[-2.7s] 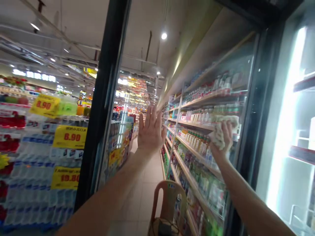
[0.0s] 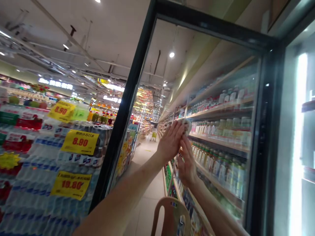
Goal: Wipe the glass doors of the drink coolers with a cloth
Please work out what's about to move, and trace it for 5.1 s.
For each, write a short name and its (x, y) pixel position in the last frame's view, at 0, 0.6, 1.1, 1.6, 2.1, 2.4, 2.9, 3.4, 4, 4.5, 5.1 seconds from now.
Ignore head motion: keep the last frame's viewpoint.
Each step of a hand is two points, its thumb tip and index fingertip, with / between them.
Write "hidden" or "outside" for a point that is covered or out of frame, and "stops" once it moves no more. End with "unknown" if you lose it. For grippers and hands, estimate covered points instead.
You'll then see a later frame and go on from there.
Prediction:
white cleaning cloth: (184, 129) (234, 128) (253, 142) (238, 145) (238, 150) (186, 159) (183, 158) (166, 160) (191, 135) (170, 150) (247, 165)
left hand: (178, 137)/(179, 123) (160, 135)/(157, 121) (157, 138)/(156, 123) (154, 143)/(154, 128) (154, 145)/(154, 130) (154, 144)/(153, 130) (153, 144)/(153, 130) (154, 144)/(153, 131) (142, 153)/(144, 140) stops
right hand: (184, 155)/(188, 140) (220, 131)/(217, 128) (234, 141)/(240, 133) (223, 150)/(229, 141) (221, 156)/(227, 147) (190, 171)/(187, 159) (187, 171)/(184, 159) (175, 167)/(169, 158) (185, 150)/(185, 139) (174, 166)/(169, 156) (234, 174)/(241, 164)

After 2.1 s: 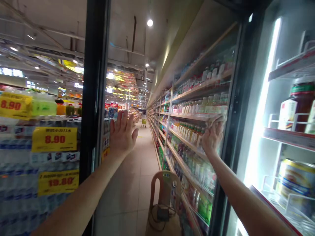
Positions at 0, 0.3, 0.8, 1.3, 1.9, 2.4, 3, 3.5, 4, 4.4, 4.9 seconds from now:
white cleaning cloth: (215, 123) (171, 138) (168, 138) (152, 142) (173, 116) (154, 133) (221, 135) (193, 125) (161, 124) (166, 115) (175, 107)
left hand: (136, 130)/(133, 114) (136, 130)/(133, 115) (136, 129)/(133, 115) (136, 130)/(133, 116) (125, 140)/(125, 127) (122, 143)/(123, 130) (123, 141)/(123, 129) (123, 141)/(123, 129) (123, 141)/(124, 129) (122, 143)/(124, 130) (121, 142)/(123, 130)
right hand: (201, 131)/(206, 122) (175, 148)/(172, 138) (173, 149)/(169, 139) (161, 147)/(154, 140) (169, 130)/(168, 120) (159, 147)/(154, 139) (211, 144)/(217, 135) (183, 142)/(185, 131) (161, 142)/(157, 133) (162, 135)/(159, 125) (171, 124)/(169, 114)

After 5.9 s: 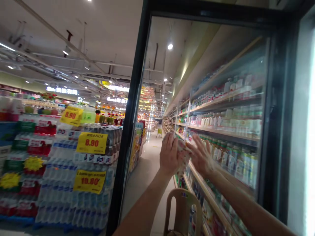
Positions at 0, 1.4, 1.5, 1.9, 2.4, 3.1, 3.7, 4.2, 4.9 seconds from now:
white cleaning cloth: (181, 155) (172, 161) (175, 167) (181, 159) (179, 160) (152, 146) (169, 163) (179, 160) (208, 131)
left hand: (183, 152)/(180, 137) (171, 151)/(175, 140) (175, 155)/(179, 145) (180, 146)/(183, 136) (180, 148)/(185, 139) (154, 145)/(156, 133) (167, 154)/(172, 143) (181, 148)/(187, 138) (158, 152)/(159, 139)
right hand: (190, 153)/(185, 142) (200, 148)/(199, 137) (200, 148)/(200, 137) (201, 148)/(200, 137) (202, 148)/(200, 137) (202, 148)/(201, 137) (202, 149)/(200, 137) (201, 149)/(199, 138) (203, 134)/(205, 123)

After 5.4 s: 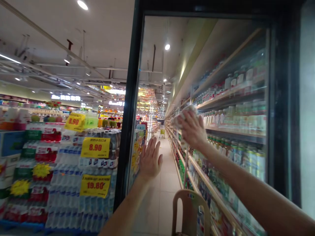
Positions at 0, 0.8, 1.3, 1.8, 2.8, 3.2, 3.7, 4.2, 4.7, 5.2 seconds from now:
white cleaning cloth: (185, 119) (259, 152) (257, 172) (231, 160) (181, 188) (179, 186) (174, 197) (152, 205) (137, 217) (160, 213)
left hand: (160, 154)/(160, 142) (160, 153)/(160, 140) (163, 172)/(165, 160) (163, 168)/(165, 157) (164, 166)/(164, 155) (159, 179)/(160, 166) (157, 189)/(159, 176) (132, 194)/(139, 179) (128, 202)/(136, 185) (137, 204)/(144, 188)
right hand: (185, 129)/(181, 118) (242, 152)/(255, 141) (241, 173)/(254, 163) (217, 169)/(222, 157) (186, 193)/(176, 186) (182, 197)/(174, 190) (178, 210)/(171, 203) (156, 218)/(149, 211) (139, 229)/(132, 224) (165, 222)/(155, 217)

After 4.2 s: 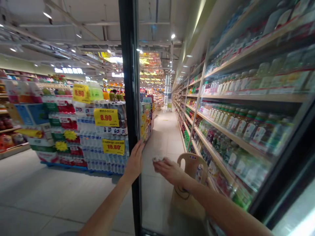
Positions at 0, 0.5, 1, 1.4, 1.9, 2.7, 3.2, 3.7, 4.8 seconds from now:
white cleaning cloth: (158, 163) (145, 169) (164, 168) (189, 152) (216, 161) (244, 159) (253, 162) (239, 157) (202, 137)
left hand: (139, 154)/(145, 143) (135, 159)/(141, 147) (144, 161)/(149, 150) (154, 163)/(153, 150) (155, 163)/(153, 151) (164, 160)/(162, 147) (175, 162)/(174, 149) (175, 160)/(173, 147) (173, 158)/(173, 147)
right hand: (161, 171)/(155, 166) (147, 177)/(142, 173) (169, 174)/(160, 171) (188, 162)/(181, 153) (212, 161)/(215, 149) (225, 162)/(234, 150) (241, 161)/(252, 151) (231, 156)/(238, 144) (203, 144)/(200, 133)

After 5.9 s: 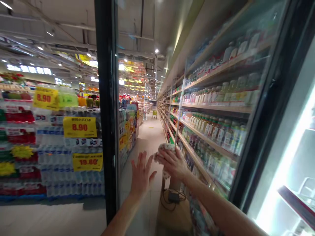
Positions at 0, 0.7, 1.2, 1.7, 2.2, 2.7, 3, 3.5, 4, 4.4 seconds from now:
white cleaning cloth: (165, 154) (140, 131) (142, 122) (176, 124) (190, 126) (219, 122) (237, 113) (235, 99) (253, 94) (204, 93)
left hand: (152, 168)/(151, 155) (128, 166)/(120, 153) (133, 158)/(130, 144) (146, 151)/(136, 138) (160, 141)/(157, 127) (163, 136)/(160, 122) (163, 136)/(160, 122) (156, 121)/(153, 104) stops
right hand: (166, 159)/(159, 152) (138, 146)/(130, 138) (140, 134)/(131, 125) (173, 132)/(169, 122) (187, 132)/(184, 120) (216, 125)/(219, 113) (224, 114)/(231, 104) (221, 101)/(229, 89) (240, 90)/(248, 80) (194, 101)/(193, 88)

